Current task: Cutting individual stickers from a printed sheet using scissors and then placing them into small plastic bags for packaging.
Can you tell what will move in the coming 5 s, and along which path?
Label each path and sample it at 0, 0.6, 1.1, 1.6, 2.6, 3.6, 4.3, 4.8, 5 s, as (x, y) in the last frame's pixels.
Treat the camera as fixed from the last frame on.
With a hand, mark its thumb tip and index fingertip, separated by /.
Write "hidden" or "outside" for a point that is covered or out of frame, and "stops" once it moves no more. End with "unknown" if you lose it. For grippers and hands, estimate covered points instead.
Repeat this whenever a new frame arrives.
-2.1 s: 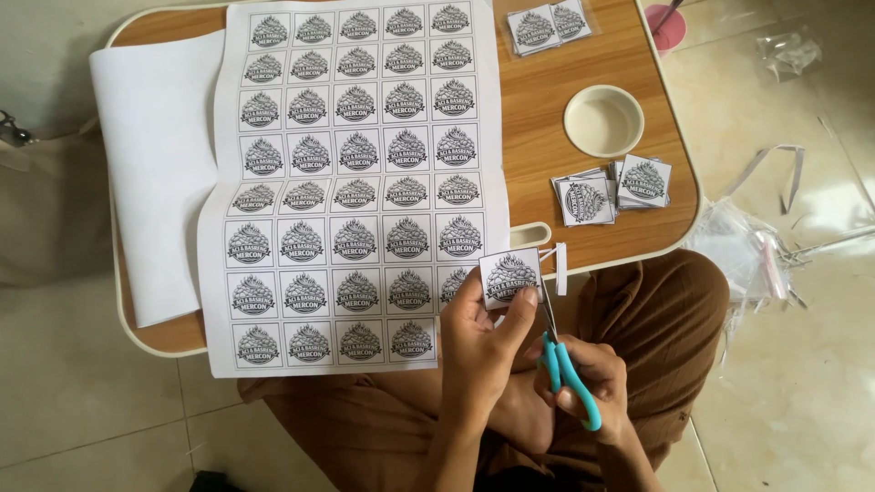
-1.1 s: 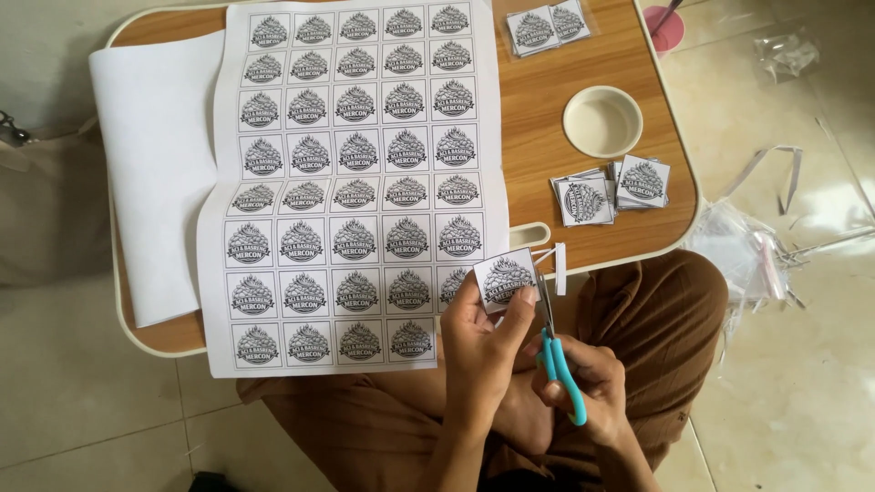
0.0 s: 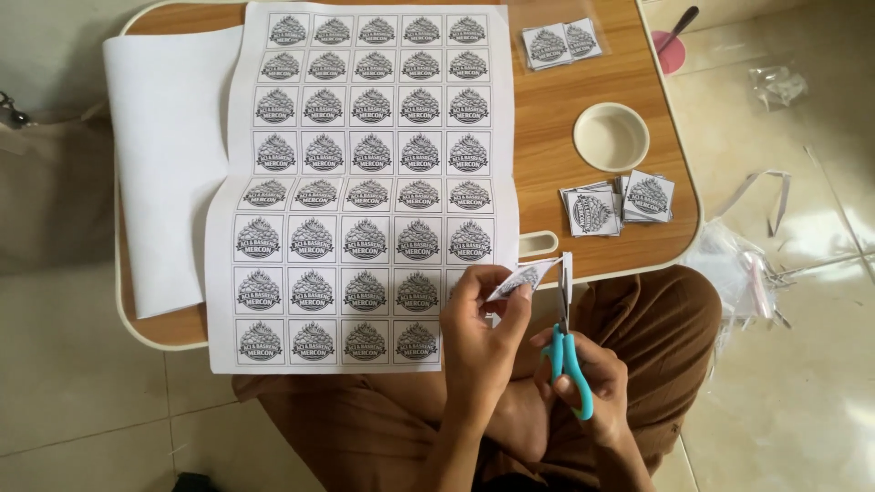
teal-handled scissors: (565, 347) (564, 349) (559, 354) (535, 345) (521, 345) (521, 345) (522, 353) (518, 344) (514, 347)
single square logo sticker: (521, 280) (525, 276) (551, 191) (600, 168) (552, 77) (566, 134) stops
white paper offcut strips: (566, 275) (566, 275) (566, 275) (566, 275) (566, 275) (569, 274) (550, 264) (507, 259) (556, 276)
left hand: (527, 295)/(518, 284) (508, 286)/(513, 286) (543, 215)/(537, 210) (584, 189)/(579, 181) (528, 78)/(527, 79) (555, 240)/(570, 223) (534, 284)/(551, 274) (520, 283)/(528, 277) (548, 293)/(553, 285)
right hand: (550, 380)/(538, 339) (549, 383)/(538, 342) (552, 382)/(544, 352) (527, 371)/(528, 340) (516, 370)/(519, 339) (515, 369)/(518, 344) (515, 369)/(517, 342) (518, 386)/(522, 359) (526, 410)/(528, 385)

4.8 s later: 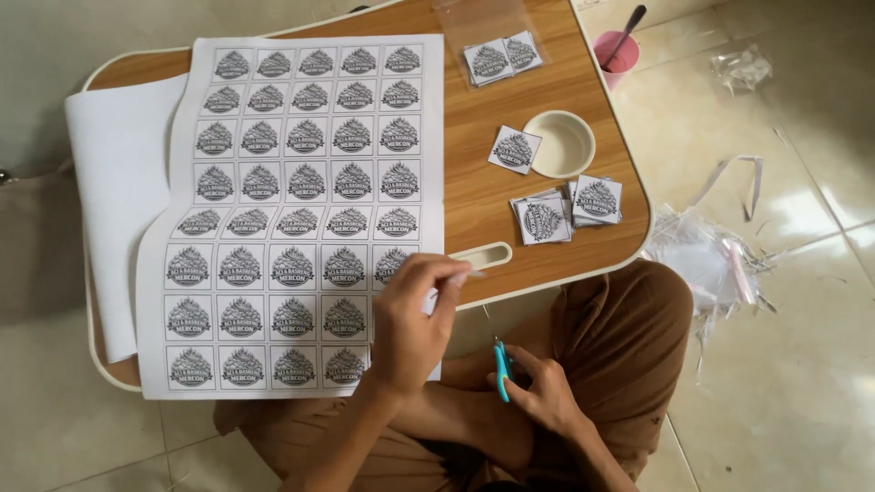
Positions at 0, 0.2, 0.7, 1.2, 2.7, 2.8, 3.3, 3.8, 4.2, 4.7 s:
teal-handled scissors: (499, 357) (500, 359) (497, 351) hidden (491, 371) (505, 373) (652, 315) (407, 265) (313, 178) (314, 184)
white paper offcut strips: (469, 275) (521, 288) (642, 336) (679, 282) (683, 314) stops
left hand: (484, 297)/(491, 291) (514, 305)/(519, 297) (616, 314)/(618, 309) (665, 281)/(670, 275) (530, 137)/(497, 128) (550, 162)/(516, 140) (635, 447)/(602, 293) (439, 274)/(449, 257) (357, 168)/(315, 144) (527, 132)/(498, 114)
right hand: (501, 400)/(505, 371) (514, 422)/(516, 397) (563, 460)/(563, 435) unknown

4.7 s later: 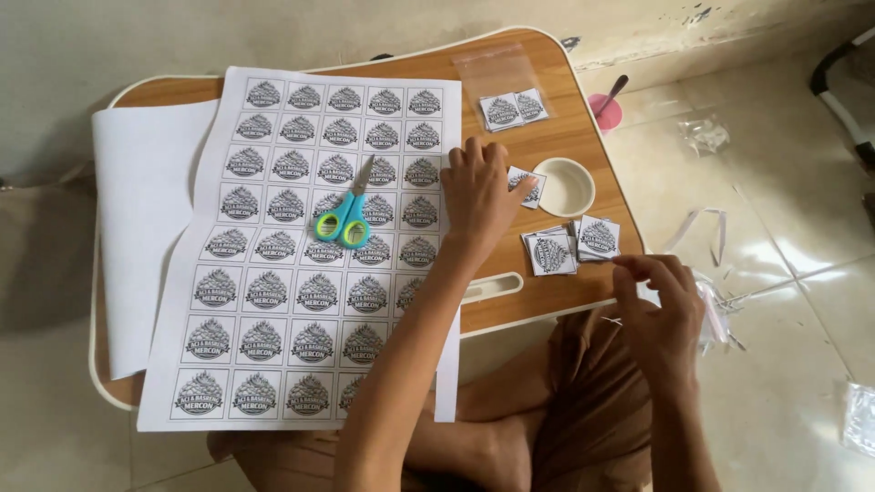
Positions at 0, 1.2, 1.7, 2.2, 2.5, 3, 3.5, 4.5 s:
single square logo sticker: (524, 187) (536, 222) (536, 222) (536, 222) (536, 222) (539, 219) hidden hidden
stack of cut logo stickers: (550, 253) (562, 259) (550, 256) (541, 248) (540, 247) (538, 238) (567, 202) (476, 135)
left hand: (527, 178)/(502, 163) (508, 169)/(504, 162) (536, 168)/(534, 168) (529, 160)/(533, 162) (523, 157)/(528, 159) (522, 159)/(530, 160) (525, 153)/(528, 185) (472, 129)/(471, 147)
right hand: (619, 268)/(616, 261) (569, 275)/(577, 235) (570, 262)/(555, 229) (556, 255)/(549, 208) (542, 289)/(551, 239) (551, 265)/(553, 259) (602, 206)/(601, 212) (492, 128)/(503, 133)

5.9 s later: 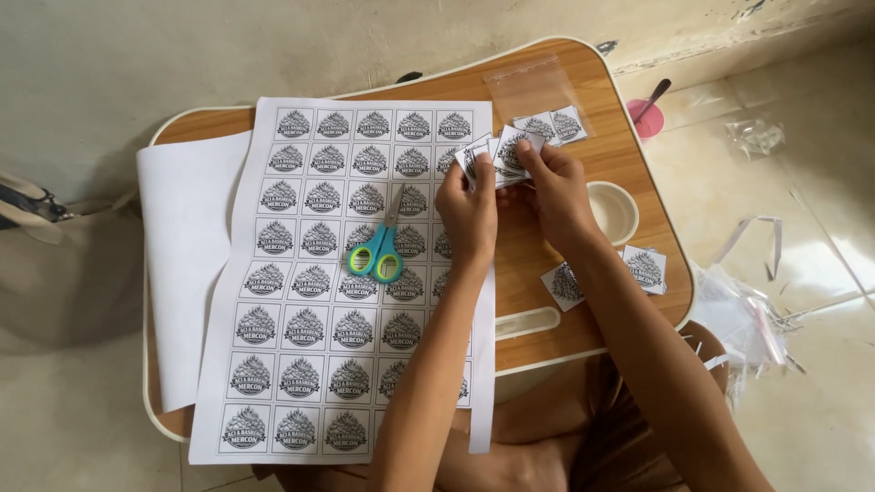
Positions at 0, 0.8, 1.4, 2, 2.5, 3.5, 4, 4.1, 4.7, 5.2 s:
stack of cut logo stickers: (500, 156) (495, 158) (501, 153) (510, 165) (470, 232) (473, 242) stops
stack of cut logo stickers: (644, 269) (644, 269) (644, 269) (644, 269) (652, 274) (667, 283) stops
left hand: (488, 153)/(497, 170) (476, 152)/(482, 164) (474, 154)/(484, 170) (492, 159)/(494, 173) (456, 217)/(441, 202) (632, 331)/(625, 290) (638, 336)/(630, 296) (640, 339)/(631, 294) (657, 342)/(630, 292) (651, 342)/(629, 294)
right hand: (519, 146)/(510, 155) (530, 142)/(522, 156) (517, 145)/(513, 154) (534, 162)/(529, 160) (611, 234)/(606, 225) (642, 293)/(686, 273) (652, 279)/(682, 268) (663, 278)/(687, 272) (663, 281)/(678, 272) (662, 281)/(674, 266)

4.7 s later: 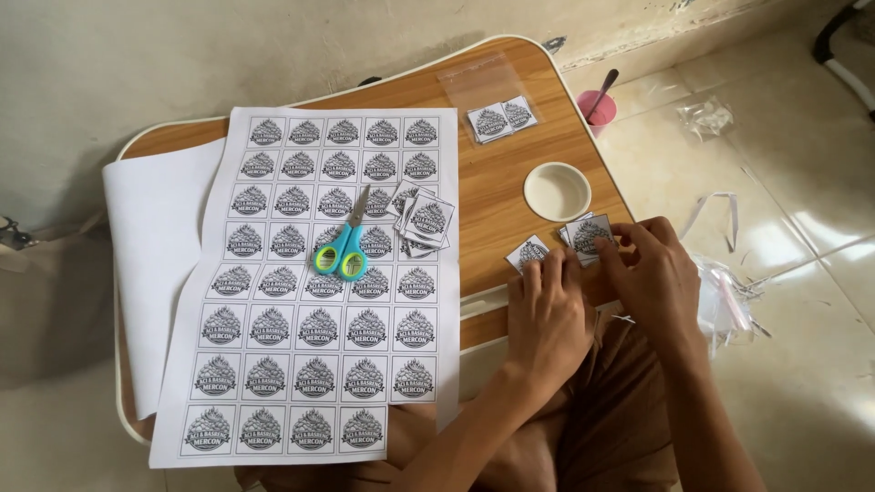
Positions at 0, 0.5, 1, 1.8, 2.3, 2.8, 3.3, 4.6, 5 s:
stack of cut logo stickers: (589, 238) (590, 237) (580, 236) (521, 229) (527, 233) (551, 236) (543, 232) (511, 239) (512, 241)
left hand: (597, 298)/(572, 255) (594, 300)/(572, 258) (581, 243)/(566, 226) (513, 237)/(517, 246) (517, 238)/(519, 249) (544, 242)/(543, 258) (552, 245)/(543, 250) (524, 246)/(515, 241) (526, 248)/(518, 243)
right hand: (600, 242)/(614, 234) (600, 243)/(610, 229) (588, 238)/(596, 225) (577, 247)/(606, 225) (601, 226)/(612, 224) (562, 227)/(574, 223) (556, 228)/(561, 213) (586, 253)/(610, 220) (588, 247)/(611, 219)

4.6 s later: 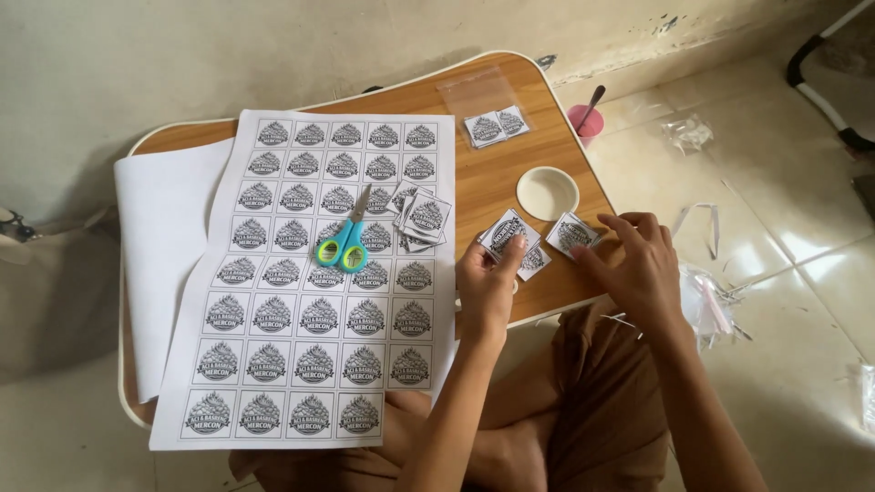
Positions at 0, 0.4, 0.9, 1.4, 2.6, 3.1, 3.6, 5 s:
stack of cut logo stickers: (509, 236) (510, 238) (511, 238) (513, 240) (512, 229) (504, 205) (493, 216) (613, 159)
clear plastic bag with stickers: (485, 108) (485, 108) (485, 108) (485, 108) (485, 108) (485, 108) (485, 108) (506, 70)
left hand: (521, 242)/(513, 239) (523, 244)/(515, 241) (524, 245)/(516, 243) (524, 248)/(522, 249) (517, 231)/(520, 238) (501, 225)/(476, 191) (489, 220)/(484, 215) (484, 72)/(477, 70)
right hand: (578, 251)/(600, 221) (580, 245)/(601, 220) (593, 231)/(604, 232) (627, 216)/(624, 203) (539, 209)/(534, 199) (522, 204)/(522, 200) (510, 215)/(509, 208) (619, 166)/(624, 161)

